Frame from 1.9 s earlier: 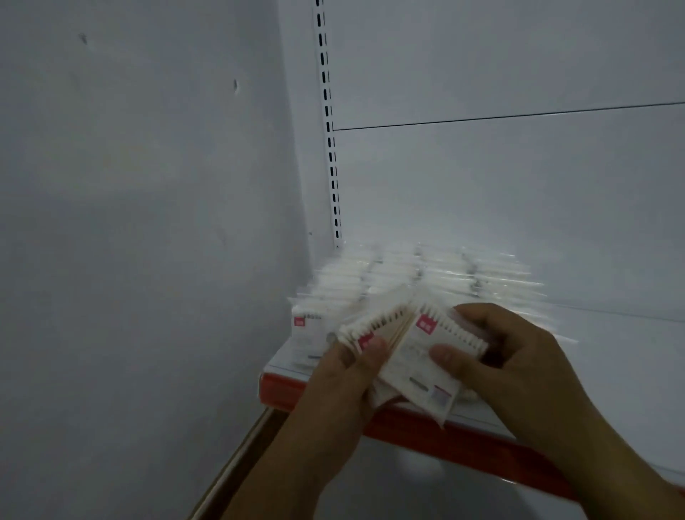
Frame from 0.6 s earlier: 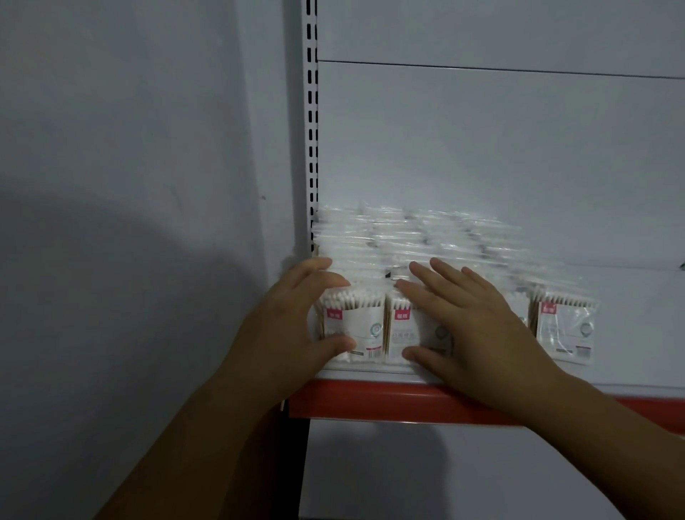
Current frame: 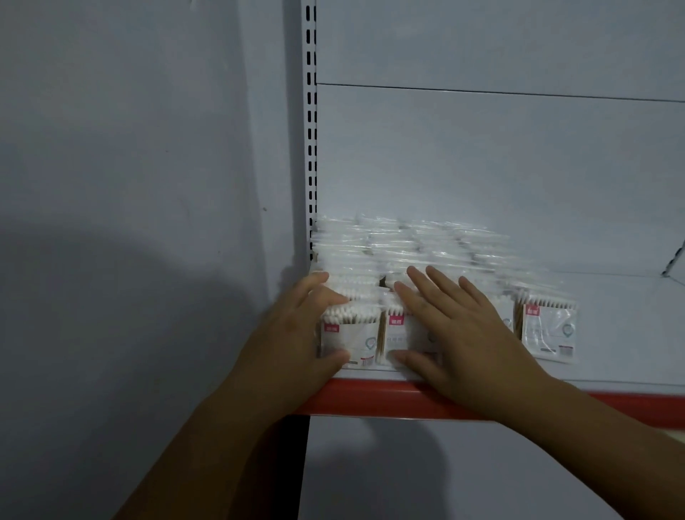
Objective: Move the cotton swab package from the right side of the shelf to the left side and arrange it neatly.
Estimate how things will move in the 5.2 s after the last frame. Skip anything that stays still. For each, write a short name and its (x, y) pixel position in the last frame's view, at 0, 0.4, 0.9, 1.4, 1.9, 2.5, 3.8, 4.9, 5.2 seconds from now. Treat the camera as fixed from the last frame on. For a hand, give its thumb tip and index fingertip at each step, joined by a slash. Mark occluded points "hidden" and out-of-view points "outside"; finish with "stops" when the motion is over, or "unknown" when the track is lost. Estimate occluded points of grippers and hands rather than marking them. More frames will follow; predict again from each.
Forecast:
left hand: (354, 356)/(353, 303) (291, 227)/(305, 249) (331, 224)/(345, 239) (399, 168)/(377, 167) outside outside outside outside outside
right hand: (388, 356)/(389, 281) (325, 338)/(334, 259) (326, 337)/(337, 268) (454, 270)/(443, 213) outside outside outside unknown

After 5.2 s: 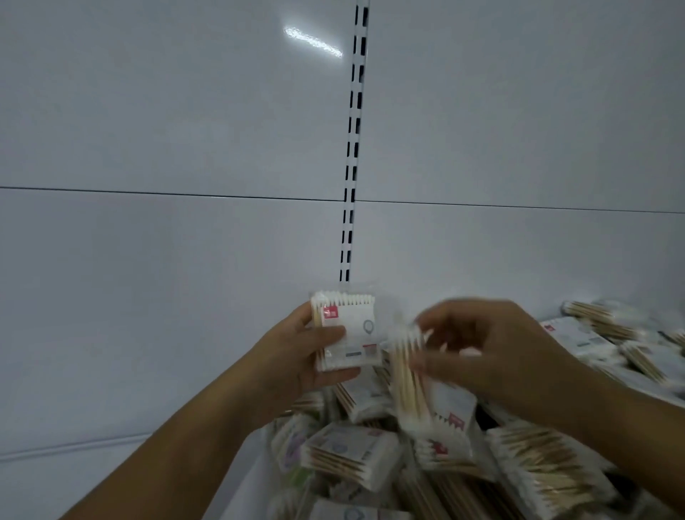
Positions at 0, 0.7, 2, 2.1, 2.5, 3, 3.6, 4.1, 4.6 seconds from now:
cotton swab pack with red logo: (346, 330) (314, 319) hidden hidden hidden hidden hidden hidden hidden
cotton swab pack with red logo: (428, 388) (352, 333) hidden hidden hidden hidden hidden hidden hidden
cotton swab pack with red logo: (449, 452) (442, 409) hidden hidden hidden hidden hidden hidden hidden
left hand: (349, 334)/(354, 309) (340, 362)/(353, 321) unknown
right hand: (395, 359)/(398, 339) (449, 414)/(427, 381) unknown

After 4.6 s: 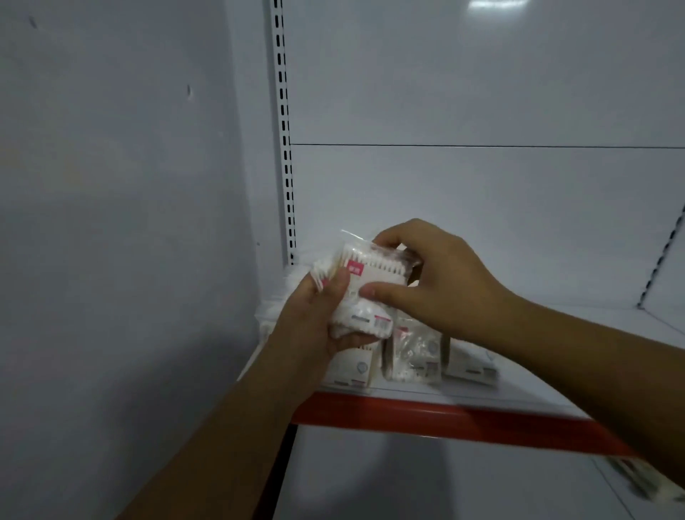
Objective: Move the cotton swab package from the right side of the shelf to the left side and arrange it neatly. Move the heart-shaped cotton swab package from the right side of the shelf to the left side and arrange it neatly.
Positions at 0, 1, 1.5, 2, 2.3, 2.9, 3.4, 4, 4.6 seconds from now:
cotton swab pack with red logo: (324, 274) (419, 329) (409, 357) (410, 364) stops
cotton swab pack with red logo: (369, 292) (428, 375) hidden hidden hidden hidden hidden hidden hidden
left hand: (349, 267)/(362, 261) (417, 331)/(411, 293) (368, 365)/(376, 291) (381, 364)/(376, 287) (527, 268)/(500, 228) outside outside outside outside
right hand: (357, 291)/(365, 249) (419, 337)/(412, 282) (401, 366)/(410, 322) (420, 365)/(416, 303) (613, 304)/(592, 254) outside outside outside outside

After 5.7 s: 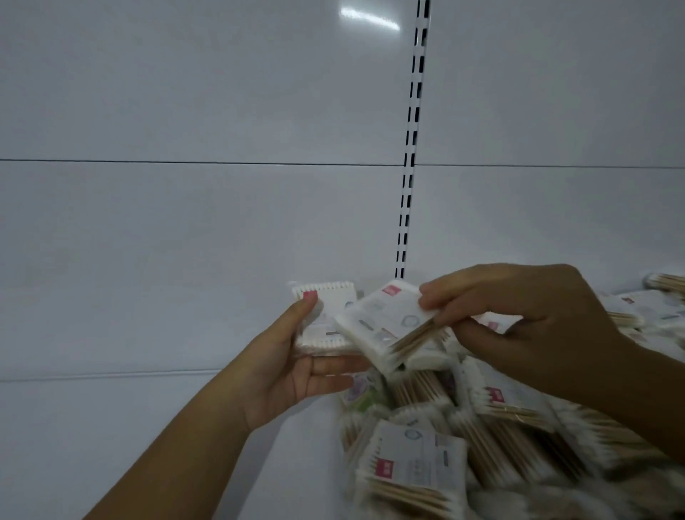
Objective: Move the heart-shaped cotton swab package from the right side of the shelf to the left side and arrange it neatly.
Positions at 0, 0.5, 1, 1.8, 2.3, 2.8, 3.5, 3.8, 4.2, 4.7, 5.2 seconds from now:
cotton swab pack with red logo: (324, 316) (304, 297) (291, 289) outside hidden hidden hidden hidden hidden hidden hidden
cotton swab pack with red logo: (390, 324) (340, 324) (337, 317) outside outside hidden hidden hidden outside outside outside
cotton swab pack with red logo: (415, 463) (422, 445) (428, 428) outside outside outside outside hidden hidden hidden hidden
left hand: (327, 297)/(361, 323) (339, 329)/(346, 311) (335, 317)/(339, 297) outside outside unknown

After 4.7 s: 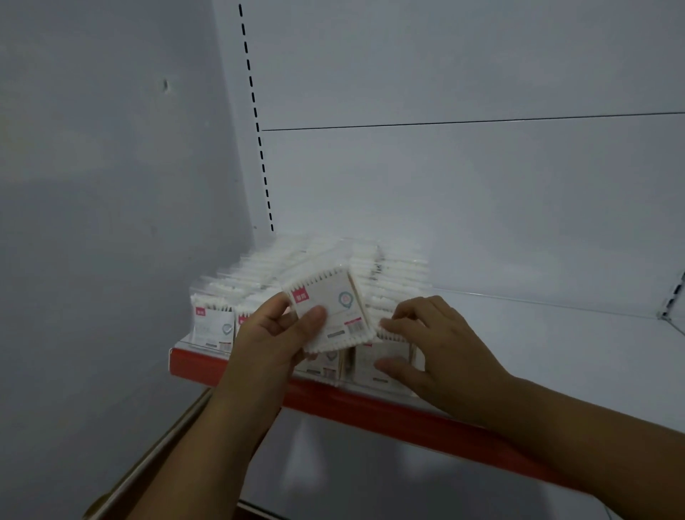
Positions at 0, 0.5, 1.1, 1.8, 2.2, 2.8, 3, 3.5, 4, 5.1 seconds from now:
cotton swab pack with red logo: (330, 311) (324, 346) (328, 351) (327, 361) hidden hidden hidden hidden hidden hidden
left hand: (321, 315)/(326, 300) (353, 355)/(351, 289) (340, 362)/(350, 289) (500, 257)/(488, 233) outside outside outside outside outside unknown
right hand: (374, 360)/(381, 324) (371, 351)/(375, 316) (360, 380)/(370, 317) (580, 304)/(566, 257) outside unknown

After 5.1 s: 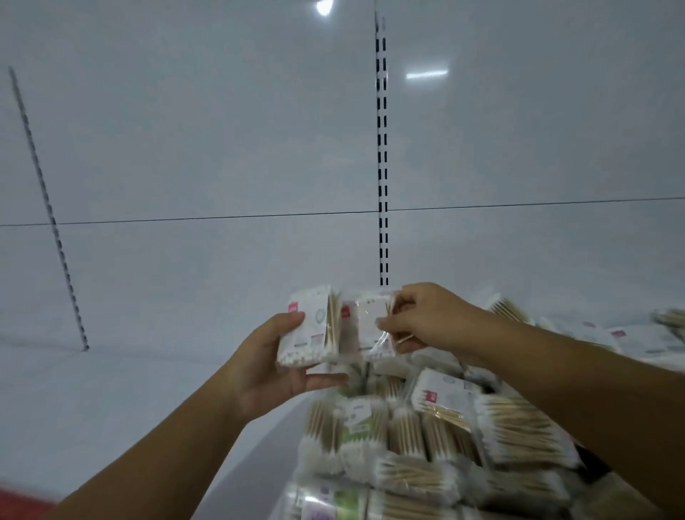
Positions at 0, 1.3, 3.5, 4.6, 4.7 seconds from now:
cotton swab pack with red logo: (310, 327) outside outside outside outside
cotton swab pack with red logo: (366, 325) outside outside stops
left hand: (316, 324)/(343, 319) outside/(24, 364) outside outside outside
right hand: (373, 327)/(389, 326) outside outside outside outside

